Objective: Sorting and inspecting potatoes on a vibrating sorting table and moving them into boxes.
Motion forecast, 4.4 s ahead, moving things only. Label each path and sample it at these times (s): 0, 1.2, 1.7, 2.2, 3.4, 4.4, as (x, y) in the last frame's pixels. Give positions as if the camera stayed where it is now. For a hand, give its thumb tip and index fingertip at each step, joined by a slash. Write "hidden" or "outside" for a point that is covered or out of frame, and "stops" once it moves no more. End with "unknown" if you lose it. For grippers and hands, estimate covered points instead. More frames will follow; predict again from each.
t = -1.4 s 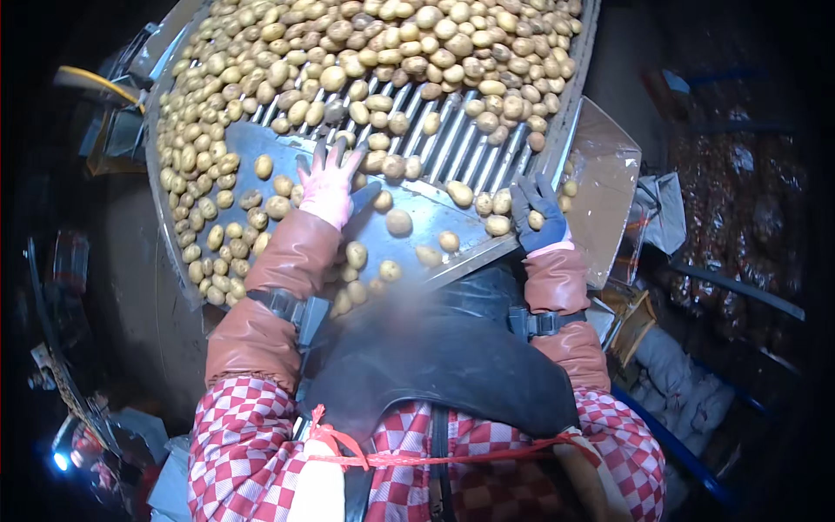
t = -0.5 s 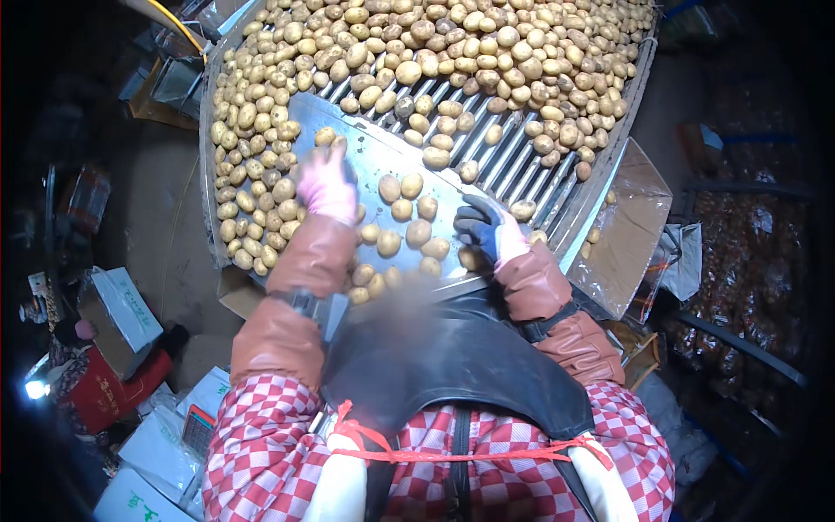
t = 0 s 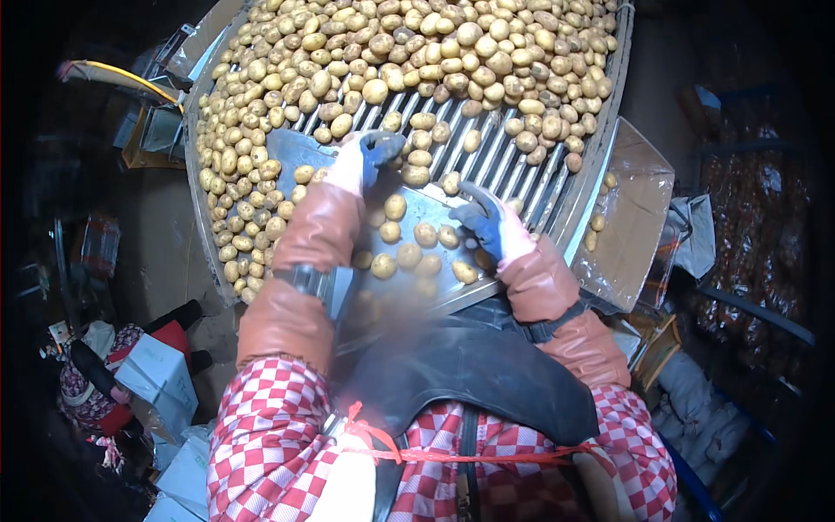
dark blemished potato: (386, 144) (425, 214) hidden hidden hidden hidden
left hand: (403, 141)/(398, 146) (419, 195)/(418, 170) (399, 183)/(403, 178) (371, 216)/(378, 203) (339, 101)/(340, 90) (365, 88)/(362, 79)
right hand: (458, 209)/(457, 190) (420, 177)/(410, 193) (406, 216)/(401, 184) (401, 218)/(399, 184) (440, 185)/(433, 175) (451, 208)/(448, 209)

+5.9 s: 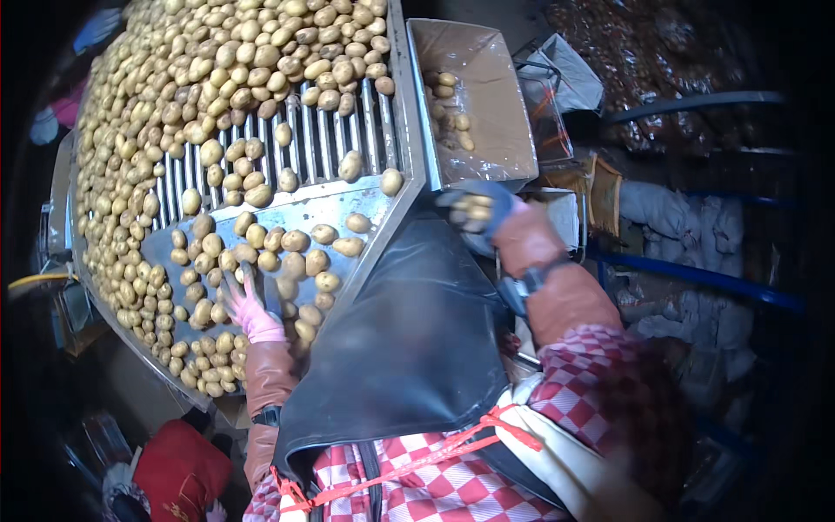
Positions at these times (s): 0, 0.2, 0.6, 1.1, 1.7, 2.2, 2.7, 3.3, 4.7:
handful of small potatoes: (472, 211) (597, 244) hidden hidden hidden hidden hidden hidden hidden
left hand: (268, 282)/(246, 264) (304, 259)/(284, 235) (290, 315)/(268, 297) (288, 329)/(270, 318) (283, 328)/(266, 315) (256, 242)/(256, 232) (266, 253)/(259, 230) (215, 258)/(188, 258) (222, 282)/(221, 276)
right hand: (478, 192)/(456, 191) (615, 212)/(607, 207) (401, 174)/(395, 155) (319, 242)/(311, 231) (286, 228)/(294, 221) (337, 213)/(330, 214) (569, 87)/(546, 83) (327, 205)/(328, 202) (315, 265)/(308, 257)

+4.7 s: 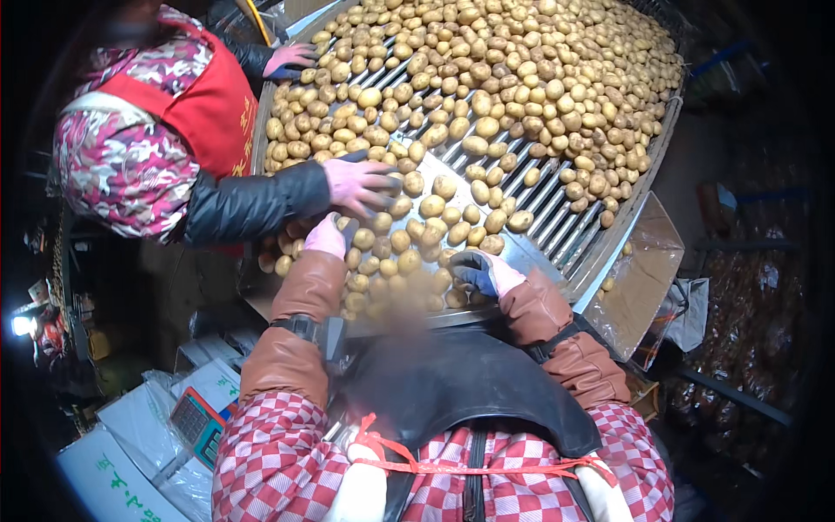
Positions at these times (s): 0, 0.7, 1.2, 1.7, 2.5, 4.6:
yellow oval potato: hidden (511, 267) (526, 262) (631, 294) hidden hidden
left hand: (370, 208)/(369, 203) (435, 143)/(444, 131) (428, 180)/(431, 163) (421, 225)/(407, 189) (354, 238)/(356, 216) (389, 207)/(393, 188)
right hand: (454, 273)/(450, 262) (521, 234)/(500, 249) (501, 267)/(501, 226) (628, 310)/(626, 295) (487, 251)/(490, 242) (567, 276)/(565, 258)

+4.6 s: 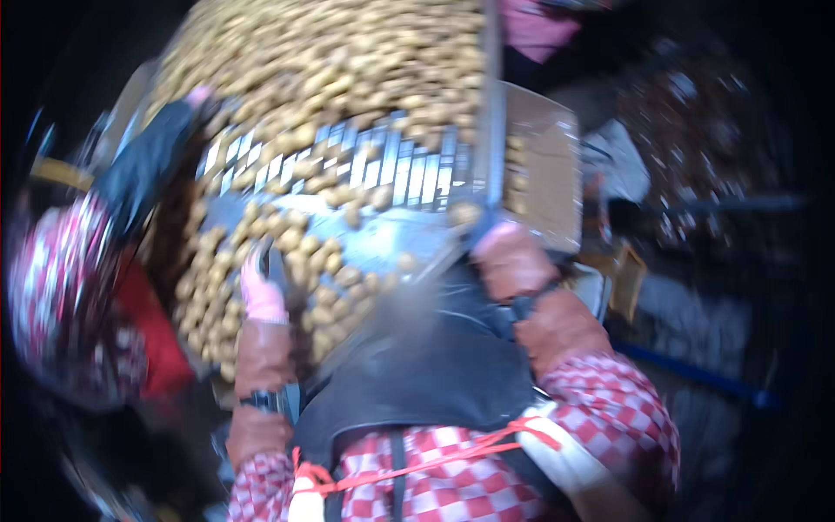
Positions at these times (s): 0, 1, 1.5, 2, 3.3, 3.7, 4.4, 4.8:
oblong yellow potato: hidden hidden hidden hidden (339, 253) (366, 254) hidden hidden
left hand: (279, 250)/(273, 231) (210, 241)/(196, 245) (269, 291)/(255, 279) (271, 304)/(265, 288) (328, 254)/(331, 233) (339, 239)/(331, 217) (305, 313)/(294, 289) (334, 306)/(316, 280)
right hand: (473, 217)/(463, 201) (399, 239)/(391, 230) (375, 249)/(367, 243) (349, 255)/(331, 229) (343, 231)/(339, 231) (370, 272)/(351, 237) (447, 224)/(434, 218) (346, 280)/(340, 269)

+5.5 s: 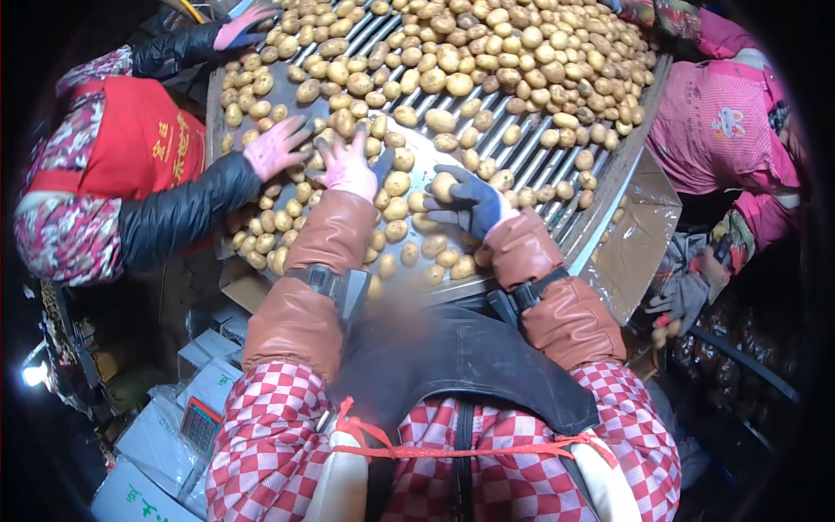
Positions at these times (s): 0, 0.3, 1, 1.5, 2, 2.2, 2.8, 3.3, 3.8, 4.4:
round yellow potato: (444, 187) (457, 189) (490, 195) (512, 199) (509, 230) (536, 234) hidden hidden hidden hidden
left hand: (384, 156)/(362, 132) (396, 205)/(383, 178) (470, 132)/(459, 127) (459, 81)/(451, 60) (486, 159)/(469, 150) (428, 159)/(416, 153) (385, 259)/(382, 233) (383, 272)/(386, 247) (361, 214)/(354, 194) (380, 191)/(375, 184)
right hand: (453, 188)/(437, 172) (511, 168)/(499, 166) (520, 167)/(503, 158) (523, 174)/(501, 163) (511, 191)/(491, 176) (532, 217)/(516, 199) (602, 239)/(590, 221) (478, 254)/(482, 221) (436, 235)/(448, 190) (445, 221)/(441, 211)

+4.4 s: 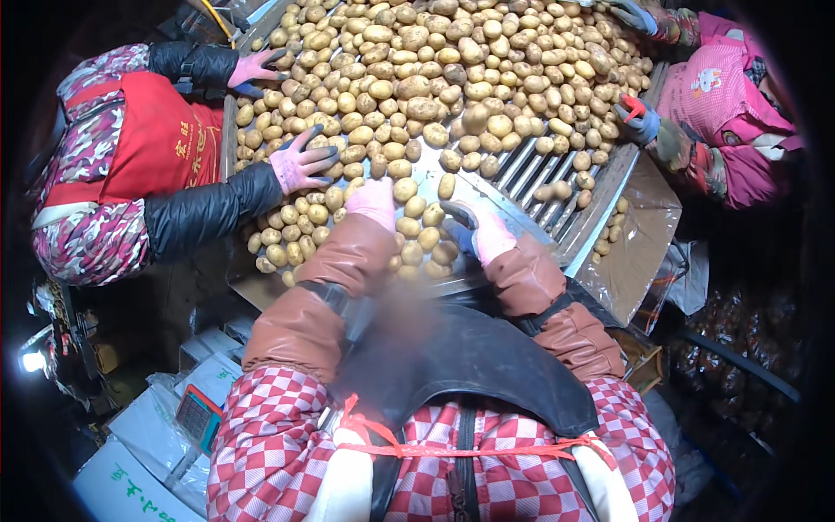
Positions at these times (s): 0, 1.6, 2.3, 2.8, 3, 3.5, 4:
handful of large potatoes: hidden (582, 255) (639, 253) hidden hidden hidden hidden
left hand: (386, 192)/(381, 186) (350, 188)/(357, 183) (368, 232)/(353, 202) (403, 262)/(390, 224) (360, 269)/(347, 243) (425, 197)/(402, 183) (472, 209)/(469, 221)
right hand: (448, 218)/(444, 209) (601, 238)/(572, 222) (647, 250)/(634, 233) (619, 232)/(611, 216) (574, 215)/(566, 199) (465, 235)/(454, 222) (445, 238)/(442, 211)

